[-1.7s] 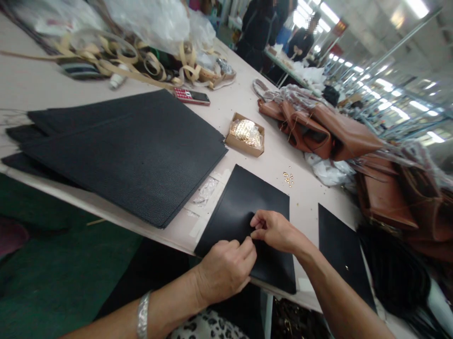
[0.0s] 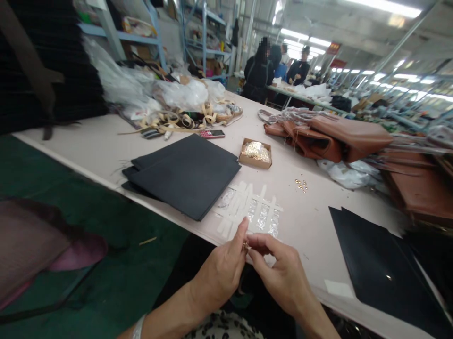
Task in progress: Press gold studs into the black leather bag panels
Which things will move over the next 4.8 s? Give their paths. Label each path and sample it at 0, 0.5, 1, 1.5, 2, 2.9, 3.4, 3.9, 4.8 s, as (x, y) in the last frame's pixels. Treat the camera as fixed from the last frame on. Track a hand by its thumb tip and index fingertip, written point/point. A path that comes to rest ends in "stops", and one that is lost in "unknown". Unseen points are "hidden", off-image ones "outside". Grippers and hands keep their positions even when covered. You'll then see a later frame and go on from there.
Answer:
black leather panel: (190, 173) (190, 173) (190, 173) (190, 173) (185, 198) (206, 225) (204, 220) (273, 220) (268, 225)
handful of gold studs: (246, 245) (222, 244) (198, 243) (177, 242) hidden hidden hidden hidden hidden
left hand: (244, 252)/(247, 219) (230, 247)/(229, 217) (219, 245)/(219, 214) (188, 235)/(190, 218) (172, 212)/(176, 216) (195, 237)/(198, 244) (203, 238)/(205, 231) (250, 248)/(272, 229) (258, 261)/(270, 239)
right hand: (255, 251)/(244, 241) (234, 243)/(228, 235) (226, 239)/(220, 235) (209, 196)/(208, 197) (206, 190)/(204, 195) (207, 226)/(207, 228) (211, 220)/(221, 216) (300, 216)/(293, 212) (307, 188)/(301, 188)

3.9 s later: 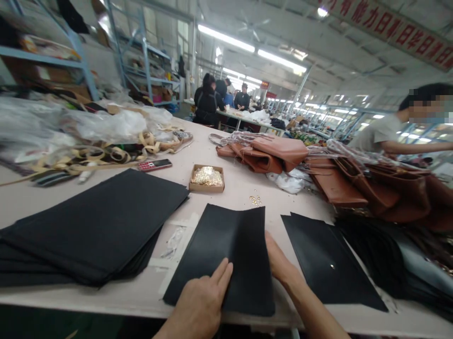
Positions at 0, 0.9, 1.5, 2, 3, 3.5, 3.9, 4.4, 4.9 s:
black leather panel: (226, 256) (224, 261) (218, 259) (218, 260) (229, 254) (316, 257) (308, 243) (313, 242) (317, 248)
left hand: (204, 304)/(230, 264) (220, 313)/(231, 276) (230, 317)/(231, 282) (230, 317)/(231, 285) (229, 297)/(238, 285) (232, 289)/(236, 279) (230, 285)/(233, 280) stops
right hand: (254, 240)/(248, 238) (261, 205)/(257, 206) (233, 267)/(228, 271) (230, 268)/(228, 264) (261, 284)/(247, 268) (366, 287)/(337, 270) (315, 277)/(296, 260) (296, 260)/(283, 246) (292, 245)/(285, 228)

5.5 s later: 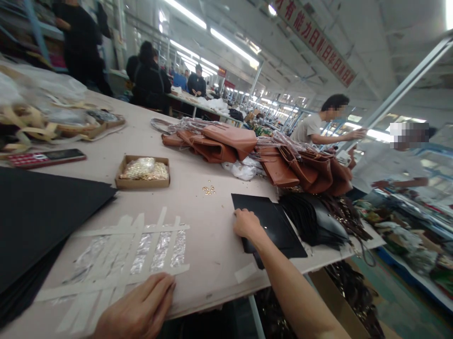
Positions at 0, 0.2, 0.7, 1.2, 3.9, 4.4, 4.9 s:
black leather panel: (269, 227) (279, 229) (274, 229) stops
black leather panel: (35, 226) (35, 226) (35, 226) (35, 226) (181, 256) (178, 269) (185, 263)
left hand: (168, 295)/(173, 281) (169, 294)/(173, 281) (145, 300)/(151, 256) outside/(90, 288) (146, 332)/(177, 261) (166, 305)/(181, 273) unknown
right hand: (240, 223)/(238, 215) (252, 224)/(248, 215) (202, 255)/(196, 249) outside unknown

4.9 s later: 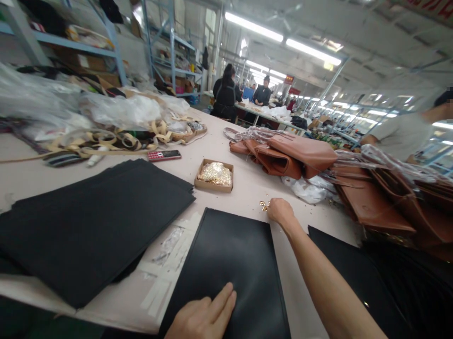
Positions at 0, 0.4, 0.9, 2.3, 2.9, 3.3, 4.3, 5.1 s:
black leather panel: (229, 278) (228, 277) (227, 276) (216, 293) (354, 260) (372, 296) (341, 282) (341, 282)
right hand: (273, 208)/(272, 206) (264, 226)/(262, 225) (237, 291)/(234, 297) (243, 256)/(249, 230) (389, 286)/(385, 287) (375, 337)/outside outside outside

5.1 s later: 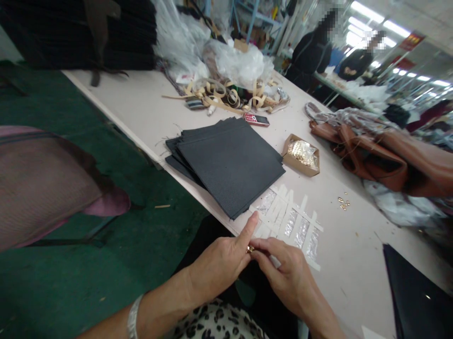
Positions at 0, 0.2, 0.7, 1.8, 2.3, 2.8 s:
handful of gold studs: (251, 249) (247, 250) (248, 258) (253, 269) hidden hidden
left hand: (250, 252)/(256, 215) (249, 254)/(253, 215) (246, 257)/(257, 221) (251, 270)/(266, 242) (244, 259)/(258, 238) unknown
right hand: (257, 254)/(246, 245) (255, 255)/(242, 247) (255, 263)/(245, 255) (259, 276)/(247, 270) (250, 265)/(244, 258) (248, 204)/(244, 205)

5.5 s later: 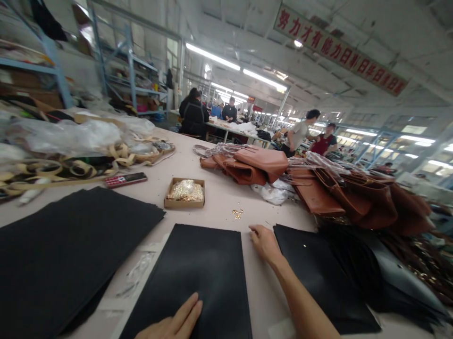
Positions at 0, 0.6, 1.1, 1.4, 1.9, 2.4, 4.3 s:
black leather panel: hidden hidden (195, 283) (187, 293) (184, 291) (186, 287) (291, 294)
right hand: (253, 233)/(248, 228) (240, 218)/(238, 216) (235, 233)/(232, 233) (205, 297)/(204, 299) (204, 302)/(202, 308) (202, 303)/(205, 300) unknown

